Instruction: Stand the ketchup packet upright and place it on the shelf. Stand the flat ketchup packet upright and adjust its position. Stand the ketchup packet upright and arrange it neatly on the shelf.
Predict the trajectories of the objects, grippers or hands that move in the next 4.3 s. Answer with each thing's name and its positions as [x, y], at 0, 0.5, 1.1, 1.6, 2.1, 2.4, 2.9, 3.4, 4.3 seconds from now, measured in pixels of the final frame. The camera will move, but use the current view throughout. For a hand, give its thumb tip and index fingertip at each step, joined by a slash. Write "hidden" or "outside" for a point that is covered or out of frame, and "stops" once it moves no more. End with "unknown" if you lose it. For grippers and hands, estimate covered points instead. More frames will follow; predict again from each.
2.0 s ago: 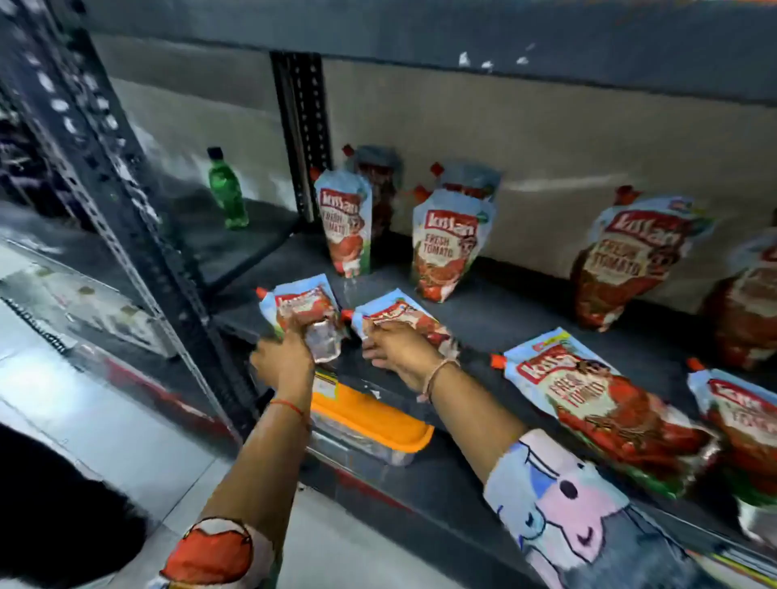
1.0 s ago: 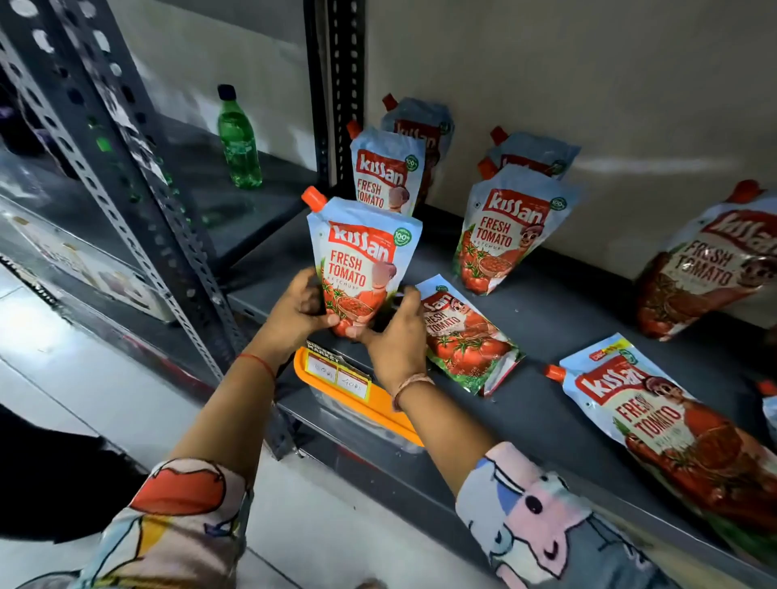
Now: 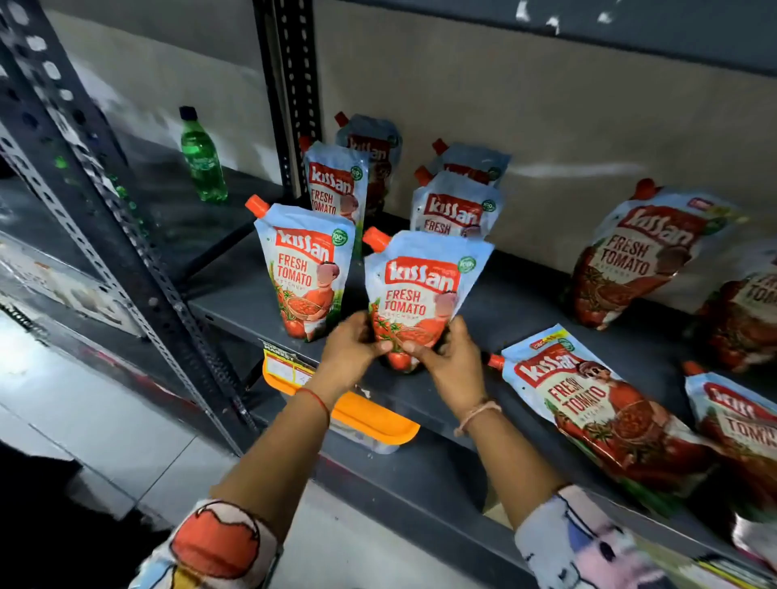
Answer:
small Kissan ketchup pouch: [416, 295] [395, 304] stops
large Kissan ketchup pouch: [595, 410] [595, 410] [597, 413] [680, 360] [677, 384] [702, 395] stops
large Kissan ketchup pouch: [743, 440] [743, 440] [743, 440] [743, 440] [743, 440] [743, 440] outside outside outside
left hand: [389, 348]/[384, 321] [378, 359]/[368, 332] [650, 450]/[586, 430] [630, 430]/[601, 338] [608, 444]/[585, 377] [751, 512]/[707, 520] outside [768, 537]/[751, 436] outside
right hand: [401, 347]/[423, 323] [394, 373]/[435, 338] [620, 396]/[607, 411] [659, 410]/[694, 392] [647, 491]/[714, 453] outside outside outside outside

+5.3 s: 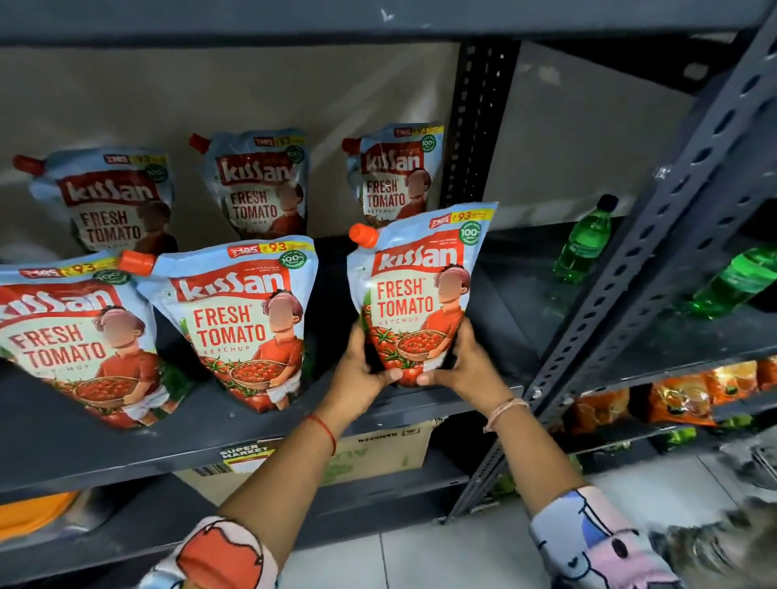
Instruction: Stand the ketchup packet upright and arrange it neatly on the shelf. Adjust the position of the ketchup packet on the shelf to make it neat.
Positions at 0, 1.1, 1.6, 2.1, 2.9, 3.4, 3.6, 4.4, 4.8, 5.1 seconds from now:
large Kissan ketchup pouch: [75, 344] [75, 344] [75, 344] [75, 344] [92, 343] [74, 352] [72, 360] stops
large Kissan ketchup pouch: [237, 323] [237, 323] [252, 322] [290, 316] [342, 327] stops
large Kissan ketchup pouch: [416, 291] [450, 284] [460, 292] [460, 292] [460, 292] [460, 292] [460, 292] hidden hidden hidden
left hand: [404, 373]/[382, 312] [404, 266]/[409, 249] [270, 408]/[239, 352] [292, 401]/[264, 344] [119, 428]/[99, 371] [96, 438]/[72, 380] [23, 459]/outside outside outside outside
right hand: [413, 381]/[436, 316] [448, 378]/[467, 322] [269, 410]/[293, 344] [287, 402]/[310, 340] [138, 419]/[169, 366] [120, 427]/[151, 369] [107, 442]/[175, 371] outside outside outside

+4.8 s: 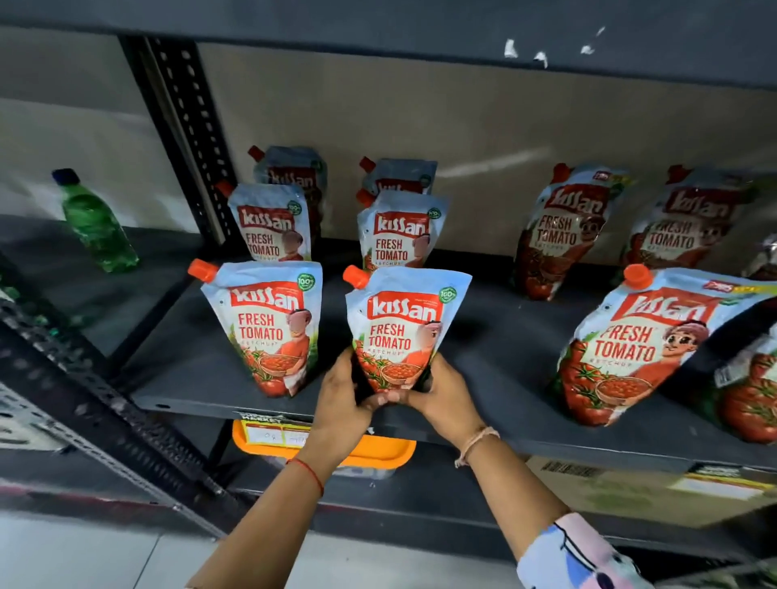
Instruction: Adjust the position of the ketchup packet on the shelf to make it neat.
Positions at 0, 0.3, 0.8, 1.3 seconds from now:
small Kissan ketchup pouch: [267, 327] [267, 327] [244, 318] [231, 318]
left hand: [392, 393]/[364, 341] [300, 401]/[257, 378] [265, 378]/[233, 329] [254, 387]/[205, 355]
right hand: [379, 396]/[398, 351] [337, 439]/[347, 399] [268, 377]/[279, 347] [266, 412]/[286, 357]

